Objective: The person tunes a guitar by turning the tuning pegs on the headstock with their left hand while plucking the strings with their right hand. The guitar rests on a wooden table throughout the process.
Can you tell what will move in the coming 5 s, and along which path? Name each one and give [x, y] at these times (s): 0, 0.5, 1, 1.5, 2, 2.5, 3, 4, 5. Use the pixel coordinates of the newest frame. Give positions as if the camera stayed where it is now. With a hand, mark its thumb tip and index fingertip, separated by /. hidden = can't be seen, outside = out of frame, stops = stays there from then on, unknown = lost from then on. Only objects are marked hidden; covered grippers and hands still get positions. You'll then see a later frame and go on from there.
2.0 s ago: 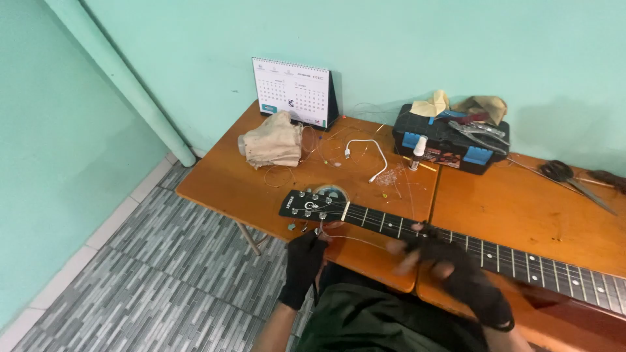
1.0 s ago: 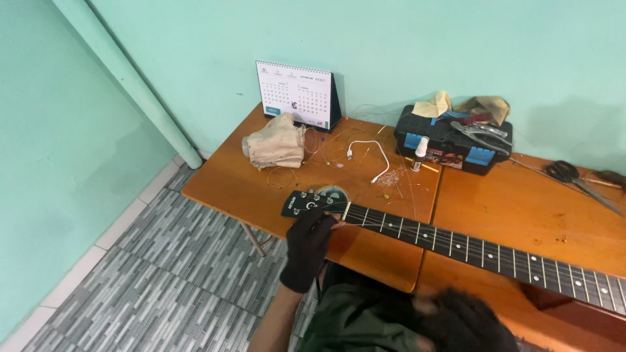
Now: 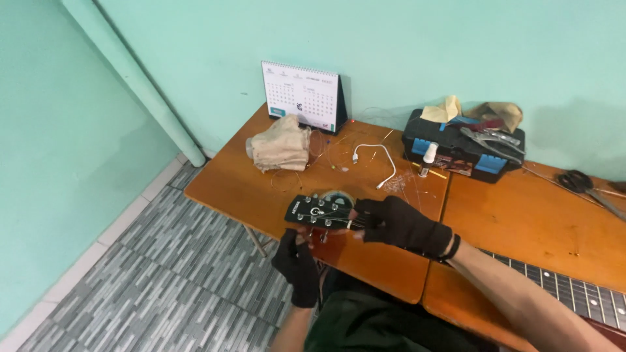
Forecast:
acoustic guitar with black headstock: [393, 234] [390, 229] [387, 226] [378, 225] [383, 223] stops
left hand: [297, 236]/[308, 238] [299, 230]/[309, 224] [315, 240]/[330, 252] [320, 241]/[327, 245] [331, 236]/[328, 248] [325, 234]/[333, 244] [323, 233]/[337, 242] [327, 233]/[334, 246] [328, 234]/[333, 246]
right hand: [355, 237]/[351, 218] [366, 229]/[362, 224] [366, 226]/[374, 231] [366, 225]/[370, 228] [367, 223]/[372, 226] [367, 223]/[376, 228] [368, 223]/[379, 230] [369, 226]/[376, 230] [370, 224]/[382, 232]

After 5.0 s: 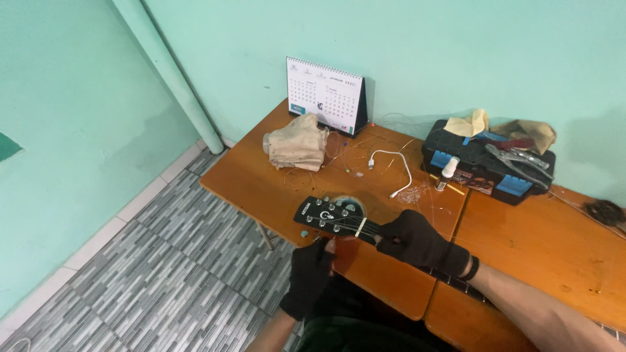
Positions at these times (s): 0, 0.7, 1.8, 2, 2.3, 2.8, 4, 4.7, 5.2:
right hand: [375, 239]/[386, 247] [374, 240]/[383, 247] [397, 246]/[409, 257] [398, 246]/[398, 253] [397, 246]/[402, 256] [397, 246]/[417, 258] stops

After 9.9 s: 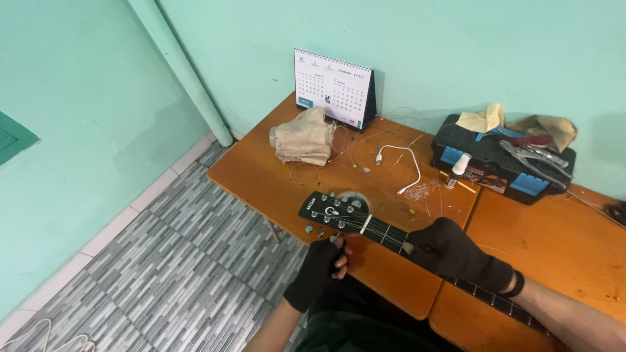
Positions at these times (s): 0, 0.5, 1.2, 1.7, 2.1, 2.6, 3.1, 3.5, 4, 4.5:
acoustic guitar with black headstock: [395, 238] [395, 238] [395, 238] [395, 238] [395, 239] [395, 239] [394, 239] [395, 240] [396, 236] [383, 230]
left hand: [339, 240]/[345, 248] [337, 238]/[342, 252] [338, 242]/[335, 245] [335, 239]/[336, 246] [334, 239]/[343, 254] [338, 241]/[339, 253] [338, 241]/[339, 247] [335, 237]/[342, 254] [334, 234]/[336, 250] [313, 225]/[328, 238]
right hand: [404, 246]/[422, 258] [405, 247]/[425, 259] [405, 246]/[425, 257] [404, 246]/[425, 257] [404, 246]/[425, 257] [404, 245]/[426, 256] [404, 245]/[422, 256] [412, 255]/[414, 256] [443, 267]/[446, 277] [432, 259]/[444, 272]

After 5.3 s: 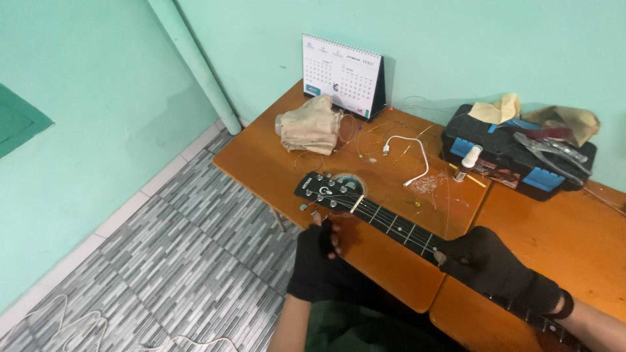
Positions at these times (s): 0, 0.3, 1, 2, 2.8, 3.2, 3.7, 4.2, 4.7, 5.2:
left hand: [323, 220]/[337, 238] [331, 233]/[346, 260] [318, 214]/[337, 230] [326, 220]/[328, 227] [326, 224]/[330, 225] [329, 219]/[332, 228] [325, 216]/[329, 228] [324, 217]/[332, 225] [321, 215]/[332, 226] [321, 214]/[336, 229]
right hand: [435, 256]/[460, 271] [439, 253]/[446, 264] [438, 259]/[451, 275] [438, 260]/[451, 273] [438, 257]/[463, 274] [439, 259]/[460, 274] [439, 259]/[465, 273] [438, 259]/[462, 275] stops

